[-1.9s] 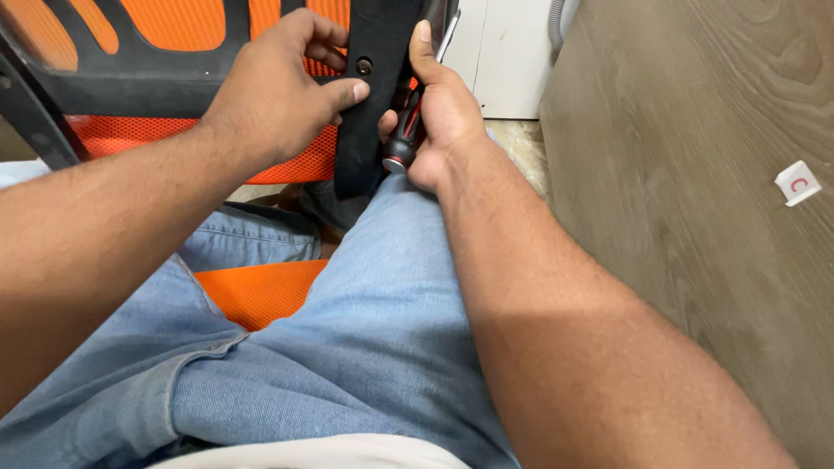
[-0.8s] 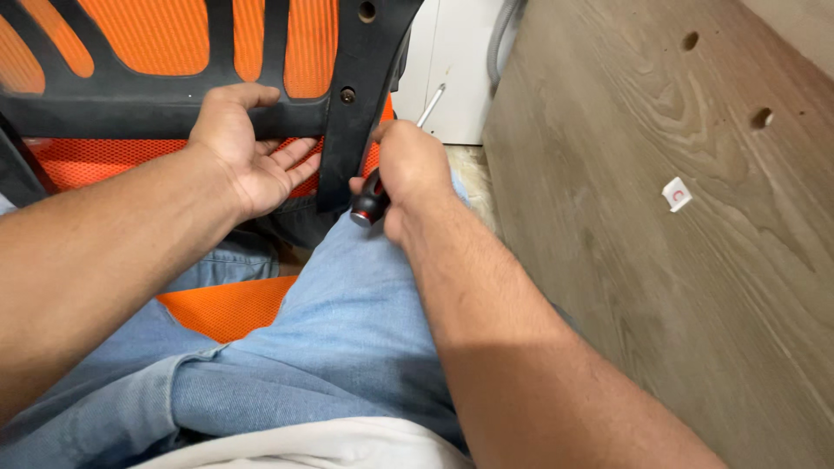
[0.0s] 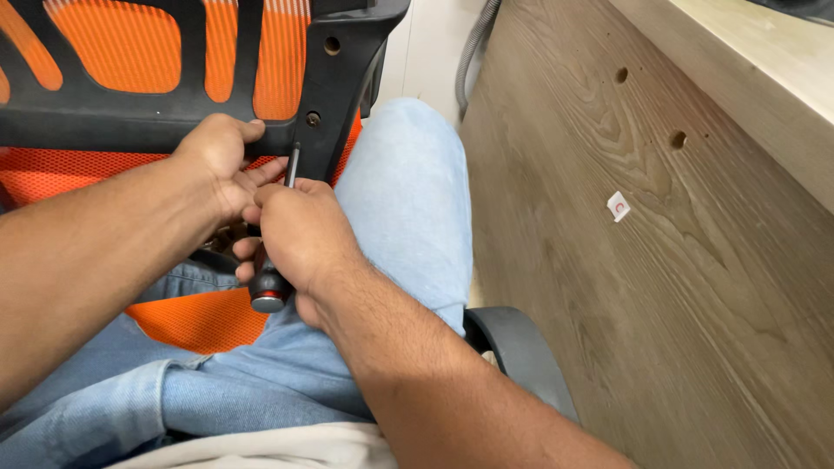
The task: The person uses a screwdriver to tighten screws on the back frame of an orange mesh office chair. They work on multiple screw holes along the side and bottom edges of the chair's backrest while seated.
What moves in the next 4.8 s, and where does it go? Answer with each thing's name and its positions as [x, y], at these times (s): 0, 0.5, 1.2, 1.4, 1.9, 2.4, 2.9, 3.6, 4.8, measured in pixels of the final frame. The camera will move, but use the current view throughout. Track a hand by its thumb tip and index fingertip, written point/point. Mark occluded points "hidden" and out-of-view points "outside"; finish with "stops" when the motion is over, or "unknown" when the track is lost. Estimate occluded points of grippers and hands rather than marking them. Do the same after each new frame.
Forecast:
black and red screwdriver: [279, 234] [269, 228] [281, 214] [282, 214] [276, 217] [283, 214] [280, 220] [278, 207] [274, 205]
left hand: [256, 127]/[264, 148] [252, 126]/[265, 150] [280, 120]/[282, 159] [280, 122]/[276, 161] [276, 117]/[278, 158] [280, 117]/[275, 159] [282, 114]/[272, 166] [290, 112]/[273, 166] [279, 118]/[273, 165]
right hand: [257, 196]/[252, 208] [247, 197]/[231, 203] [270, 179]/[261, 180] [274, 179]/[258, 179] [268, 183]/[249, 190] [286, 177]/[262, 196] [277, 181]/[258, 190] [258, 171]/[254, 188] [270, 172]/[252, 184]

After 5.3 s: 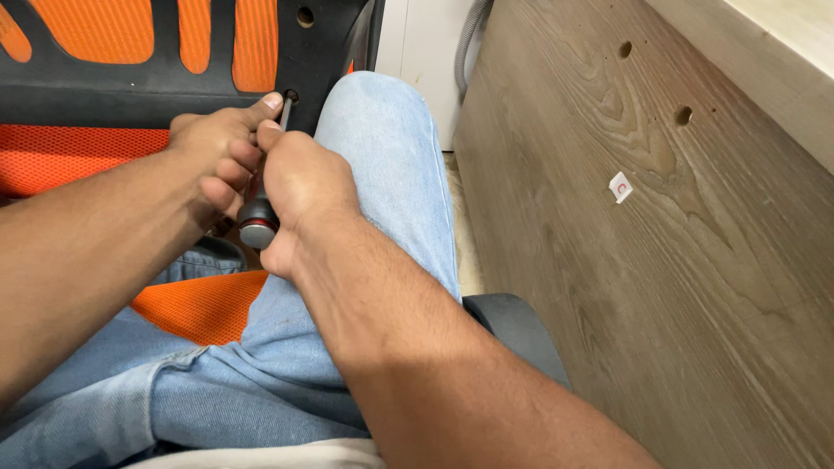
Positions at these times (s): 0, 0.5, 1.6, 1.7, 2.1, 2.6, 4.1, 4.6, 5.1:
black and red screwdriver: [268, 180] [242, 167] [254, 179] [264, 168] [257, 176] [257, 185] [308, 193] [314, 203] [319, 202]
left hand: [272, 98]/[267, 141] [269, 94]/[258, 139] [267, 92]/[262, 131] [270, 94]/[253, 136] [261, 98]/[257, 131] [267, 97]/[254, 139] [253, 120]/[250, 137] [291, 131]/[265, 52] [291, 106]/[255, 82]
right hand: [275, 132]/[241, 153] [262, 123]/[228, 146] [278, 141]/[243, 159] [296, 141]/[249, 150] [282, 137]/[254, 150] [260, 119]/[227, 147] [312, 124]/[299, 151] [298, 145]/[294, 171] [298, 148]/[299, 173]

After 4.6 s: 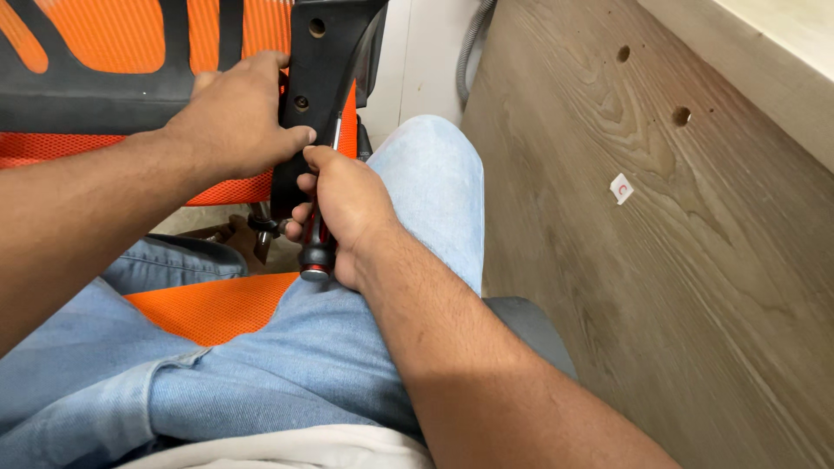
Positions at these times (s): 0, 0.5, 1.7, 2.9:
black and red screwdriver: [323, 208] [328, 208] [308, 192] [323, 171]
left hand: [301, 138]/[276, 61] [301, 113]/[266, 90] [306, 126]/[288, 74] [303, 127]/[283, 79]
right hand: [308, 152]/[304, 177] [309, 155]/[309, 179] [298, 157]/[310, 144] [312, 125]/[292, 131]

